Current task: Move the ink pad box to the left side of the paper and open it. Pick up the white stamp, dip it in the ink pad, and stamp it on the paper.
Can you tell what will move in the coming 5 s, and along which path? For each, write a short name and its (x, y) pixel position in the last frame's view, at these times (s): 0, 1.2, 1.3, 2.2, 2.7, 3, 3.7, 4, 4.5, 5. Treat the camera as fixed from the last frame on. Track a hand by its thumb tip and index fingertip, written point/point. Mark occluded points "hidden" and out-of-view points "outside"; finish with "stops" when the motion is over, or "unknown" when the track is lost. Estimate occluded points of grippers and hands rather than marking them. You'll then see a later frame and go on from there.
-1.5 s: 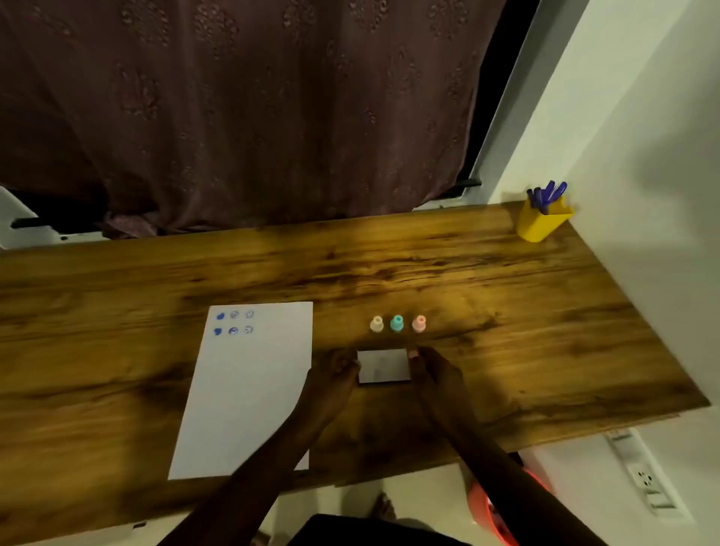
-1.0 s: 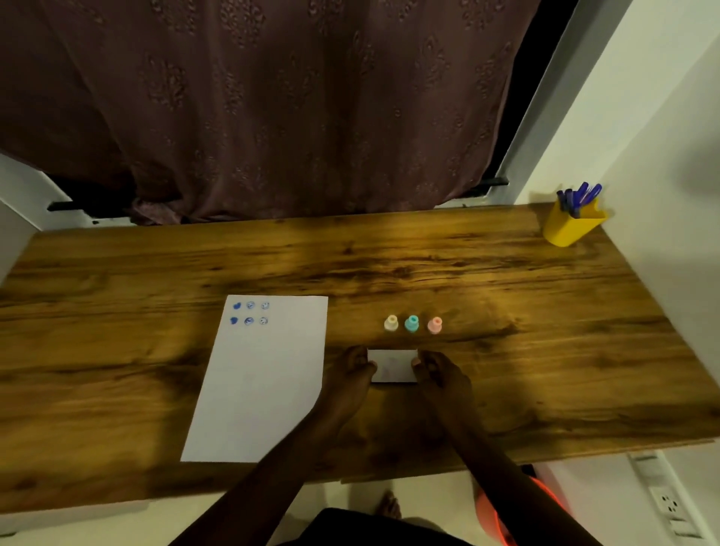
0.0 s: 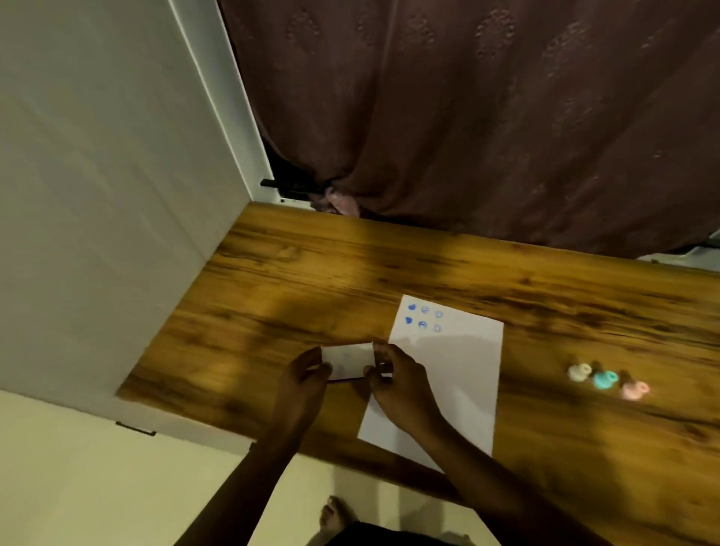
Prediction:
ink pad box with white lid: (349, 361) (331, 369) (333, 368) (324, 363) stops
white stamp: (579, 373) (579, 373) (579, 373) (579, 373) (579, 373) (579, 373) (579, 373) (579, 373) (578, 371) (524, 351)
left hand: (327, 365)/(329, 351) (319, 382)/(324, 359) (318, 384)/(324, 364) (309, 338)/(318, 332) (314, 331)/(316, 323) (315, 332)/(315, 327) (389, 366)/(391, 351) (454, 380)/(451, 358) (496, 395)/(489, 373) (504, 372)/(491, 338)
right hand: (366, 369)/(372, 345) (336, 381)/(348, 348) (336, 379)/(348, 348) (342, 380)/(351, 348) (342, 379)/(352, 348) (344, 378)/(351, 349) (425, 361)/(433, 342) (522, 370)/(527, 350) (594, 378)/(583, 358) (542, 350)/(536, 343)

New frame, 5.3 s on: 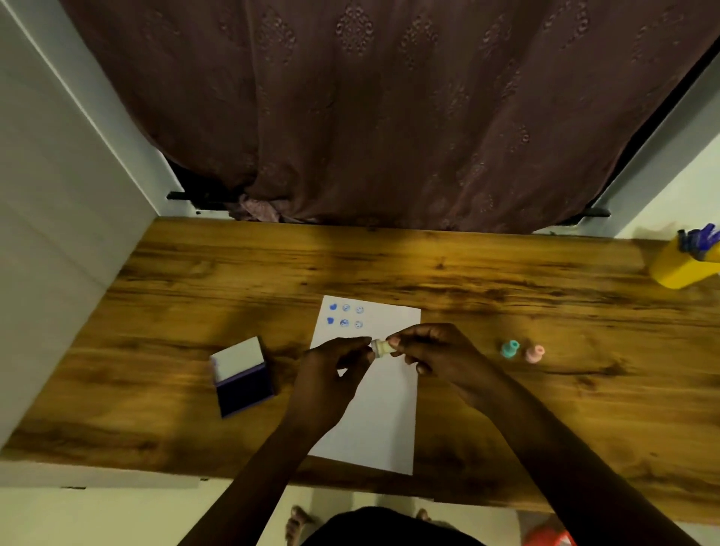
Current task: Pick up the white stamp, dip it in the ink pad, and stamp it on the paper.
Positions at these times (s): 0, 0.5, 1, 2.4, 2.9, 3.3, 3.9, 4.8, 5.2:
white stamp: (382, 348) (315, 355) (249, 367) (258, 379) (334, 329) (328, 330) (326, 333) (327, 330) (340, 309)
white stamp cap: (374, 348) (300, 357) (206, 377) (203, 372) (221, 378) (220, 375) (233, 368) (270, 368) (280, 364)
left hand: (370, 360)/(369, 336) (300, 365)/(301, 349) (203, 378)/(206, 365) (201, 381)/(202, 368) (220, 388)/(219, 373) (217, 384)/(217, 369) (231, 377)/(230, 362) (273, 376)/(266, 366) (283, 372)/(279, 358)
right hand: (391, 338)/(389, 339) (309, 335)/(314, 364) (237, 371)/(246, 366) (250, 382)/(253, 368) (324, 331)/(334, 323) (320, 331)/(329, 327) (321, 336)/(327, 324) (315, 336)/(330, 316) (329, 313)/(337, 310)

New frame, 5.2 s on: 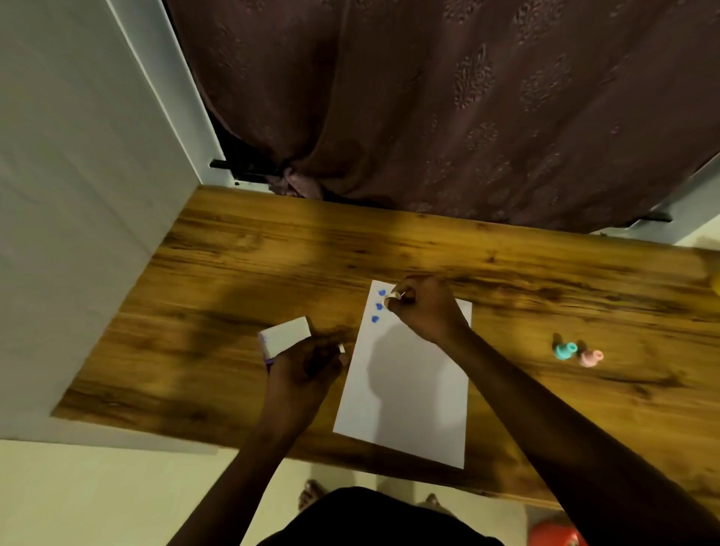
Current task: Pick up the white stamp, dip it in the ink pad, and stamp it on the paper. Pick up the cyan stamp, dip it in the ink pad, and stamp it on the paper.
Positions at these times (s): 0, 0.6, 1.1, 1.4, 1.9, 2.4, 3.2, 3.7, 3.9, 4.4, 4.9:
white stamp: (395, 296) (455, 353) (498, 367) (527, 389) (559, 407) stops
cyan stamp: (565, 350) (565, 350) (565, 350) (565, 350) (565, 350) (563, 352) (481, 346) (397, 341) (361, 342) (309, 363) (308, 371)
white stamp cap: (341, 349) (443, 352) (495, 366) (525, 389) hidden hidden hidden hidden hidden hidden hidden
cyan stamp cap: hidden hidden hidden hidden hidden hidden (480, 346) (376, 341) (316, 340) (236, 354) (239, 355)
left hand: (345, 357)/(340, 343) (440, 350)/(445, 328) (499, 370)/(507, 347) (523, 395)/(533, 376) (524, 393)/(538, 387) (514, 394)/(533, 377) (478, 352)/(485, 326) (375, 347)/(375, 336) (317, 349)/(319, 341) (235, 362)/(236, 349) (239, 365)/(241, 353)
right hand: (386, 299)/(392, 298) (463, 360)/(458, 346) (505, 369)/(496, 366) (540, 392)/(540, 393) (565, 410)/(564, 402) (577, 355)/(568, 331) (490, 331)/(484, 347) (399, 345)/(392, 329) (357, 349)/(356, 336) (301, 370)/(302, 348) (309, 374)/(308, 362)

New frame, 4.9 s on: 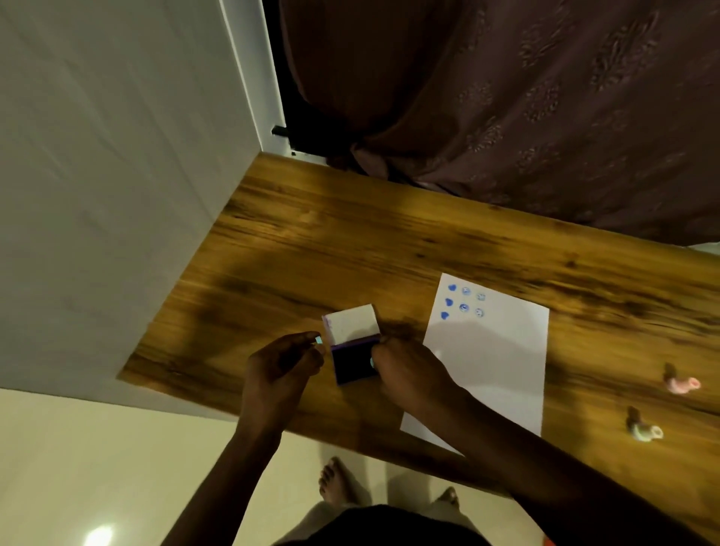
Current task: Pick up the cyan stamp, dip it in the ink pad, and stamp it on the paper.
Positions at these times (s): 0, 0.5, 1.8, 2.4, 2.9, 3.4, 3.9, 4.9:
cyan stamp: (374, 361) (379, 359) (464, 318) (488, 300) (538, 374) (611, 401) (673, 420) (679, 440)
cyan stamp cap: (318, 340) (346, 331) (371, 342) (403, 340) (514, 366) (603, 398) (667, 419) hidden
left hand: (319, 351)/(320, 339) (345, 341)/(348, 328) (369, 352)/(372, 336) (402, 351)/(405, 337) (514, 376)/(510, 343) (605, 412)/(628, 392) (650, 432)/(675, 409) (668, 430)/(682, 415)
right hand: (379, 365)/(376, 352) (382, 363)/(381, 345) (459, 321)/(468, 306) (479, 305)/(487, 298) (543, 383)/(535, 366) (612, 406)/(599, 391) (691, 425)/(678, 413) (702, 426)/(702, 408)

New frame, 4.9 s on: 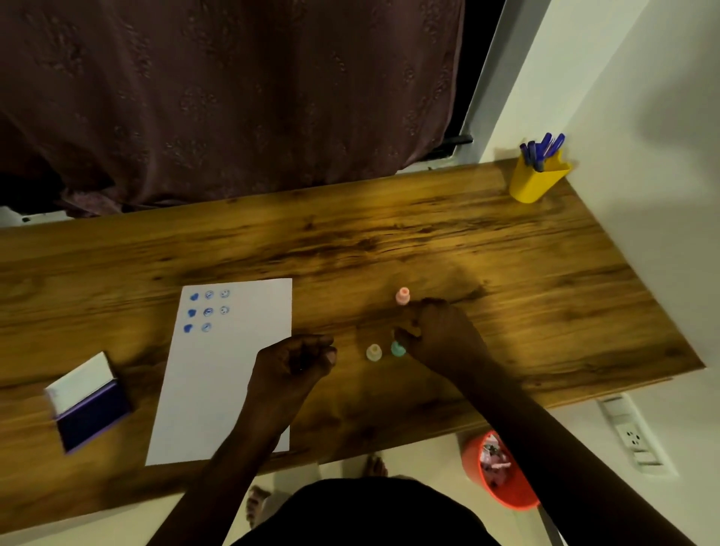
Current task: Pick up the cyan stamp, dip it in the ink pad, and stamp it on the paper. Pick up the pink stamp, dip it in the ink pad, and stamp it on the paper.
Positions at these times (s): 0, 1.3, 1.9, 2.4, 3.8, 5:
pink stamp: (403, 296) (232, 338) (130, 376) (74, 428) (148, 344) (220, 322)
pink stamp cap: hidden (203, 345) (34, 403) outside (15, 414) (67, 401)
left hand: (333, 355)/(333, 338) (205, 353)/(188, 326) (33, 418)/(47, 403) outside (8, 429)/(19, 410) (65, 413)/(69, 395)
right hand: (396, 330)/(404, 312) (212, 327)/(220, 337) (87, 392)/(101, 375) (47, 441)/(51, 419) (121, 351)/(144, 345) (207, 332)/(222, 311)

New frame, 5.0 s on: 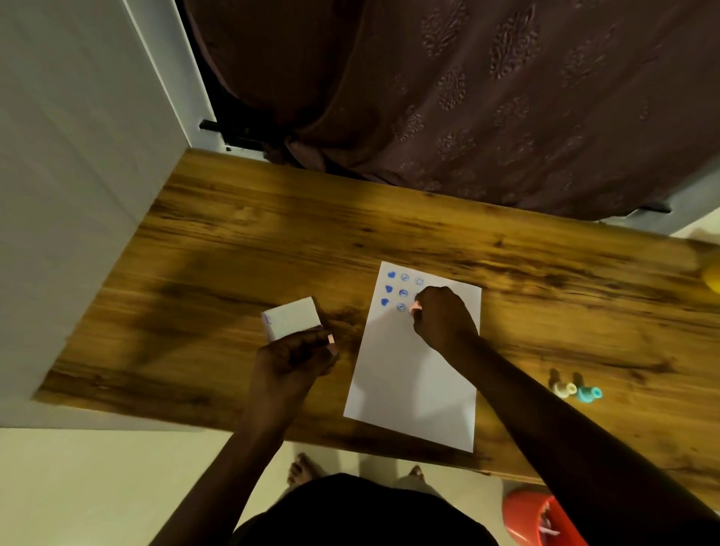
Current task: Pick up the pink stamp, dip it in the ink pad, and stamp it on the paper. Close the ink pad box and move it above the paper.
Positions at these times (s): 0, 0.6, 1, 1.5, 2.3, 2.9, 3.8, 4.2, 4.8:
ink pad box with white lid: (292, 322) (292, 322) (292, 322) (292, 322) (292, 322) (292, 322) (292, 322) (292, 322) (298, 336)
pink stamp: (415, 307) (446, 285) (477, 358) (520, 375) (586, 415) stops
pink stamp cap: (331, 339) (357, 337) (441, 350) (502, 370) hidden hidden hidden hidden hidden
left hand: (332, 350)/(329, 334) (360, 349)/(358, 330) (438, 359)/(444, 338) (493, 380)/(512, 360) (558, 415)/(556, 392) (555, 404)/(554, 386) (368, 343)/(371, 339) (271, 346)/(274, 332) (261, 343)/(271, 342)
right hand: (408, 313)/(421, 298) (443, 283)/(444, 289) (476, 361)/(468, 347) (518, 383)/(512, 365) (583, 408)/(586, 421) (584, 411)/(587, 406) (411, 322)/(410, 321) (331, 316)/(333, 315) (315, 317)/(324, 311)

